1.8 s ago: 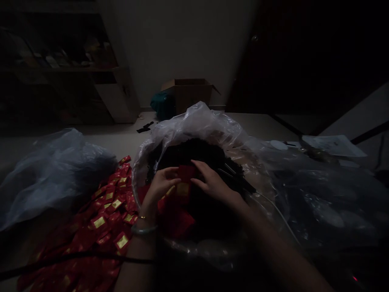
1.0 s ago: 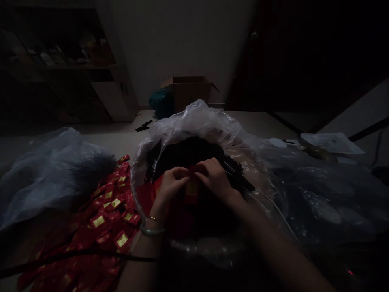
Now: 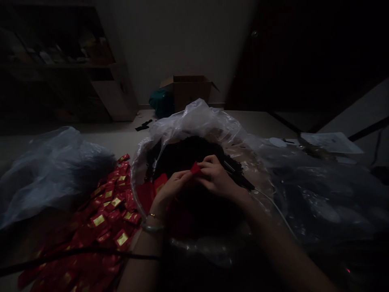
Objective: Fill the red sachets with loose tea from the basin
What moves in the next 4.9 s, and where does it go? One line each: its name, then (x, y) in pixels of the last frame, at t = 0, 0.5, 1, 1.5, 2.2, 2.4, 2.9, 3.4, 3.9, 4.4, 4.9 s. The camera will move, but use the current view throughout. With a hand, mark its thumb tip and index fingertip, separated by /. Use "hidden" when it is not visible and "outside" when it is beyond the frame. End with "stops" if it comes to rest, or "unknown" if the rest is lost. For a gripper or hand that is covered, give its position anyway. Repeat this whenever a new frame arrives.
red sachet with gold label: (193, 173) (195, 174) (196, 177) (194, 176) (193, 172) (197, 175) (196, 174) (194, 175) (192, 174) (180, 168) (175, 165)
left hand: (196, 173)/(198, 177) (197, 172)/(197, 175) (197, 177)/(199, 177) (188, 167)/(192, 174) (193, 174)/(188, 158) (198, 183)/(198, 165) (192, 182)/(195, 169) (192, 184)/(193, 169) (193, 183)/(194, 171) (185, 173)/(180, 161) (181, 169)/(174, 158)
right hand: (196, 178)/(192, 179) (194, 176)/(199, 180) (195, 186)/(196, 189) (196, 182)/(191, 183) (200, 165)/(193, 174) (197, 165)/(189, 176) (201, 158)/(195, 178) (199, 162)/(186, 177) (197, 165)/(188, 176) (203, 189)/(199, 162) (194, 198)/(177, 172)

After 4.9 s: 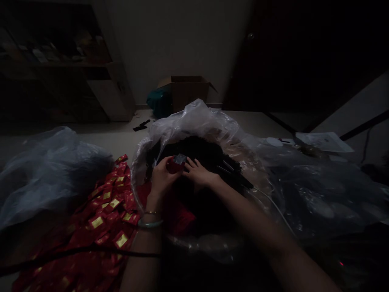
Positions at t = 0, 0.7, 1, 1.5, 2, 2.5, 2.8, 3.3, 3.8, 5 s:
red sachet with gold label: (176, 165) (176, 165) (176, 166) (177, 165) (180, 166) (178, 166) (178, 166) (179, 166) (185, 166) (181, 170)
left hand: (181, 169)/(175, 158) (181, 170)/(176, 159) (181, 169)/(175, 158) (183, 169)/(177, 158) (186, 171)/(180, 160) (184, 171)/(180, 159) (185, 171)/(180, 159) (185, 170)/(180, 160) (189, 176)/(183, 161) (188, 174)/(185, 164)
right hand: (195, 197)/(177, 172) (193, 201)/(183, 191) (194, 191)/(187, 177) (182, 166)/(184, 151) (195, 169)/(193, 162) (187, 159)/(183, 149) (184, 158)/(179, 148) (187, 159)/(181, 154) (190, 166)/(184, 160) (205, 178)/(198, 159)

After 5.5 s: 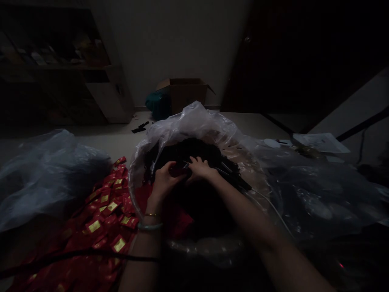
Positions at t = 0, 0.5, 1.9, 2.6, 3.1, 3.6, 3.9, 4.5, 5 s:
red sachet with gold label: (178, 170) (177, 171) (183, 172) (196, 176) (197, 179) (197, 177) (196, 179) (193, 176) (191, 183)
left hand: (185, 174)/(180, 165) (185, 174)/(180, 165) (191, 181)/(187, 167) (200, 195)/(196, 189) (202, 190)/(201, 176) (201, 188)/(199, 174) (200, 189)/(199, 177) (199, 180)/(198, 171) (190, 169)/(191, 173)
right hand: (186, 185)/(183, 164) (200, 185)/(187, 168) (191, 176)/(187, 178) (200, 165)/(199, 173) (198, 189)/(193, 183) (200, 188)/(196, 183) (208, 174)/(210, 172) (198, 178)/(194, 168) (196, 170)/(202, 175)

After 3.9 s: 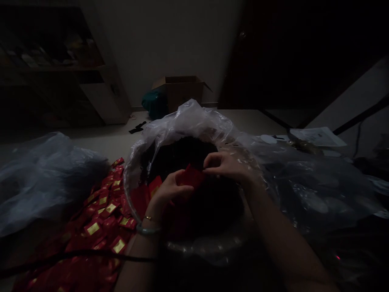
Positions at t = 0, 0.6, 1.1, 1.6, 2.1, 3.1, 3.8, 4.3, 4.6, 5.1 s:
red sachet with gold label: (191, 178) (187, 175) (185, 183) (184, 183) (186, 186) (182, 177) (187, 182) stops
black corded handheld heat sealer: (228, 173) (228, 173) (228, 173) (228, 173) (228, 173) (228, 170) (201, 173) (198, 171) stops
left hand: (195, 189)/(194, 176) (193, 180)/(192, 170) (184, 169)/(186, 173) (185, 169)/(184, 169) (186, 171)/(186, 170) (192, 176)/(188, 172) (199, 185)/(196, 182) (198, 186)/(196, 181) stops
right hand: (202, 173)/(204, 170) (192, 177)/(188, 167) (191, 170)/(197, 174) (189, 173)/(190, 171) (190, 170)/(192, 171) (225, 175)/(222, 169) (196, 183)/(189, 168) (196, 175)/(189, 168) stops

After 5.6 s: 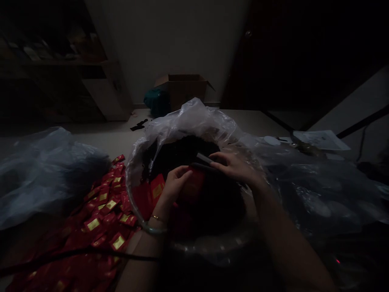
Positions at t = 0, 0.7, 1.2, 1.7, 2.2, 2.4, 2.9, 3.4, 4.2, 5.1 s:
red sachet with gold label: (192, 186) (189, 189) (199, 190) (195, 181) (195, 182) (199, 181) (102, 229) stops
red sachet with gold label: (156, 189) (156, 189) (156, 189) (156, 189) (156, 189) (156, 189) (161, 188) (164, 187) (182, 183) (187, 173)
black corded handheld heat sealer: (212, 165) (229, 171) (241, 180) stops
left hand: (194, 171)/(194, 168) (188, 165)/(188, 172) (190, 166)/(190, 180) (192, 173)/(191, 169) (190, 171)/(190, 170) (182, 165)/(185, 163) (164, 175)/(162, 173) (165, 182)/(165, 178) unknown
right hand: (209, 164)/(205, 159) (211, 162)/(211, 165) (196, 167)/(197, 173) (203, 172)/(201, 170) (202, 170)/(200, 170) (207, 167)/(205, 167) (202, 168)/(195, 151) (173, 195)/(172, 182) (192, 176)/(188, 173) (197, 163)/(190, 161)

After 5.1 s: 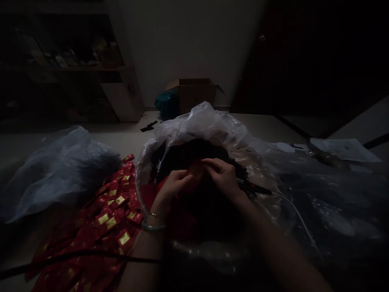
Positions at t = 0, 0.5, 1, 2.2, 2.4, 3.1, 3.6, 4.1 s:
red sachet with gold label: (194, 174) (195, 170) (204, 168) (203, 168) (199, 169) (201, 165) (200, 171) (196, 173)
left hand: (195, 176)/(197, 178) (190, 171)/(186, 168) (197, 179)/(199, 182) (196, 176)/(198, 176) (194, 174)/(197, 172) (185, 163)/(193, 161) (185, 164)/(194, 166) (184, 163)/(191, 166)
right hand: (205, 166)/(198, 163) (207, 170)/(203, 169) (210, 162)/(209, 146) (208, 164)/(214, 159) (207, 165)/(211, 165) (206, 167)/(202, 165) (202, 173)/(195, 175) (202, 171)/(194, 174)

